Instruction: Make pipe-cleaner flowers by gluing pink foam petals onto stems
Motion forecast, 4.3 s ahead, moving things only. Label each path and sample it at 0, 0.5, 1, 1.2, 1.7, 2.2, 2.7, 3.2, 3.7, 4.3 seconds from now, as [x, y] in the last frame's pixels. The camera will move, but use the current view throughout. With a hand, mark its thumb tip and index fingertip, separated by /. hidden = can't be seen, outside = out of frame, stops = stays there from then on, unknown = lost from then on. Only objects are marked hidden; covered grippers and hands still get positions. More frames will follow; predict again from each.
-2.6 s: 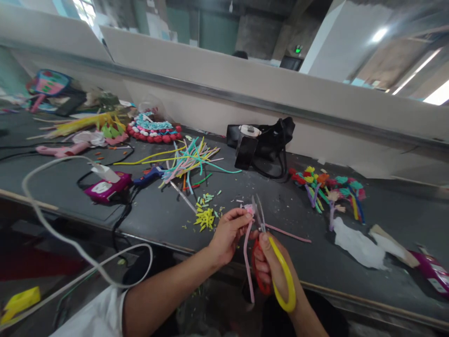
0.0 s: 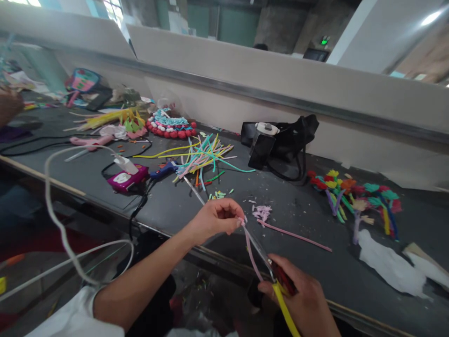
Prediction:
scissors with red and yellow handles: [272, 273] [273, 276] [277, 283] [278, 287] [273, 285] [299, 268] [317, 239] [331, 248] stops
pink pipe-cleaner stem with bud: [251, 255] [251, 256] [251, 265] [249, 239] [245, 230] [261, 241] [273, 246] [275, 241] [284, 248] [284, 249]
left hand: [246, 224]/[242, 221] [247, 229]/[243, 222] [248, 232]/[243, 226] [248, 234]/[243, 227] [245, 233]/[241, 227] [240, 225]/[237, 218] [253, 232]/[249, 226] [272, 240]/[266, 233] [277, 240]/[271, 237] [277, 242]/[271, 238]
right hand: [261, 284]/[264, 261] [262, 285]/[264, 264] [262, 297]/[257, 278] [266, 302]/[256, 286] [281, 295]/[261, 295] [293, 276]/[281, 262] [314, 236]/[312, 227] [273, 239]/[267, 235] [274, 242]/[269, 243] [277, 243]/[272, 247]

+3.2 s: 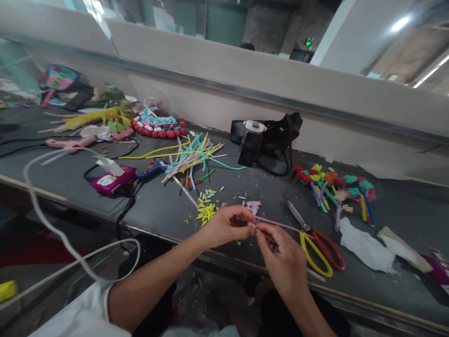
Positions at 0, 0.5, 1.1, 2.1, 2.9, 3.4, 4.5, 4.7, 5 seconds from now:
pink pipe-cleaner stem with bud: [262, 233] [270, 239] [271, 240] [271, 240] [273, 241] [275, 270] [278, 257] [290, 255] [292, 255]
left hand: [259, 233]/[254, 226] [263, 232]/[258, 230] [264, 234]/[259, 231] [262, 230]/[256, 230] [263, 232]/[256, 233] [258, 242]/[260, 245] [231, 207]/[233, 206] [187, 188]/[189, 184] [145, 179]/[145, 170]
right hand: [260, 231]/[255, 229] [262, 235]/[257, 236] [265, 235]/[260, 240] [261, 236]/[259, 239] [263, 237]/[260, 243] [261, 239]/[262, 246] [276, 221]/[275, 226] [293, 217]/[292, 221] [296, 216]/[294, 219]

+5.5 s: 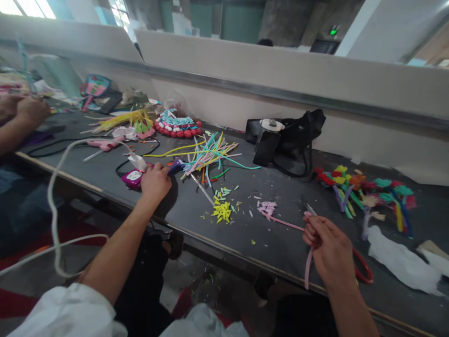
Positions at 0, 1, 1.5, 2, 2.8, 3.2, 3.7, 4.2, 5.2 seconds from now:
pink pipe-cleaner stem with bud: [309, 257] [305, 259] [326, 269] [338, 274] [330, 280] [336, 283] [332, 282] [344, 285] [340, 285]
short pink pipe-cleaner piece: [288, 224] [288, 224] [288, 224] [288, 224] [288, 224] [288, 224] [288, 224] [288, 224] [300, 227]
blue hot glue gun: [174, 168] [155, 145] [240, 162] [302, 207] [294, 223] [301, 223] [296, 227] [317, 229] [321, 223]
yellow pipe cleaner: [168, 154] [168, 154] [245, 127] [287, 175] [272, 198] [275, 193] [272, 205] [219, 186] [207, 182]
left hand: [167, 176]/[170, 171] [150, 151]/[149, 141] [226, 178]/[227, 157] [292, 217]/[301, 203] [267, 192]/[268, 182] [260, 177]/[260, 178] [267, 182]/[265, 180] [228, 161]/[227, 154] [290, 224]/[287, 224]
right hand: [308, 218]/[306, 219] [295, 217]/[292, 218] [310, 215]/[309, 218] [326, 227]/[316, 228] [316, 234]/[311, 231] [324, 237]/[319, 231] [322, 239]/[318, 233] [345, 240]/[341, 236] [347, 235]/[344, 242]

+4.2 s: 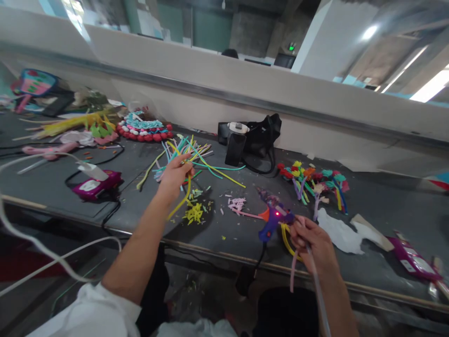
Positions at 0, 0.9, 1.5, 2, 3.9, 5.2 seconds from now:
pink pipe-cleaner stem with bud: [294, 262] [295, 262] [284, 257] hidden [314, 233] [304, 226]
short pink pipe-cleaner piece: [250, 215] [264, 219] [238, 177] [234, 198] hidden [179, 163]
blue hot glue gun: [276, 218] [281, 213] [272, 211] [261, 212] stops
yellow pipe cleaner: [188, 190] [174, 189] stops
left hand: [195, 164]/[195, 157] [256, 218]/[255, 218] [220, 193]/[218, 198] [232, 206]/[229, 207] unknown
right hand: [293, 224]/[293, 221] [297, 219]/[297, 226] [286, 214]/[286, 221] unknown

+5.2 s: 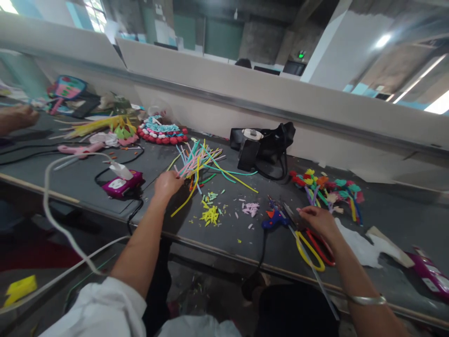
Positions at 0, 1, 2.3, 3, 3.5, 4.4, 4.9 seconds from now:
yellow pipe cleaner: [193, 188] [193, 188] [196, 190] [215, 228] [229, 219] [246, 214] [250, 206]
left hand: [184, 180]/[180, 183] [183, 178]/[181, 183] [177, 176]/[177, 179] [179, 181]/[180, 181] [214, 185]/[216, 184] [251, 219]/[249, 218] [249, 209]/[249, 212]
right hand: [300, 211]/[301, 214] [214, 189]/[212, 186] [199, 178]/[198, 178] [218, 223]/[210, 218] [235, 219]/[228, 210] [257, 213]/[247, 210] [261, 210]/[255, 208]

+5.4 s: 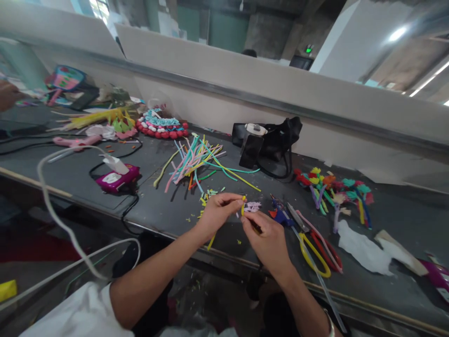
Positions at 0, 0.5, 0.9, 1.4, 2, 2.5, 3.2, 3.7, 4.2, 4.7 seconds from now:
yellow pipe cleaner: [243, 204] [255, 215] [251, 216] [248, 222] [251, 214] [248, 214] [247, 213] [227, 199] [209, 169] [192, 158]
pile of small yellow pieces: [206, 213] [206, 213] [206, 213] [206, 213] [206, 213] [206, 213] [206, 213] [213, 217] [219, 220] [196, 203]
left hand: [245, 203]/[246, 201] [256, 220]/[256, 225] [253, 218]/[251, 221] [249, 222]/[248, 223] [250, 219]/[251, 219] [241, 225]/[245, 223] [245, 212]/[243, 224] [226, 200]/[224, 213] [195, 182]/[203, 192] [184, 170]/[190, 179]
right hand: [245, 219]/[239, 220] [261, 213]/[255, 213] [257, 214]/[250, 213] [253, 221]/[247, 220] [252, 215]/[250, 218] [252, 217]/[256, 223] [251, 216]/[245, 217] [233, 181]/[228, 185] [197, 188]/[197, 183] [195, 226]/[194, 209]

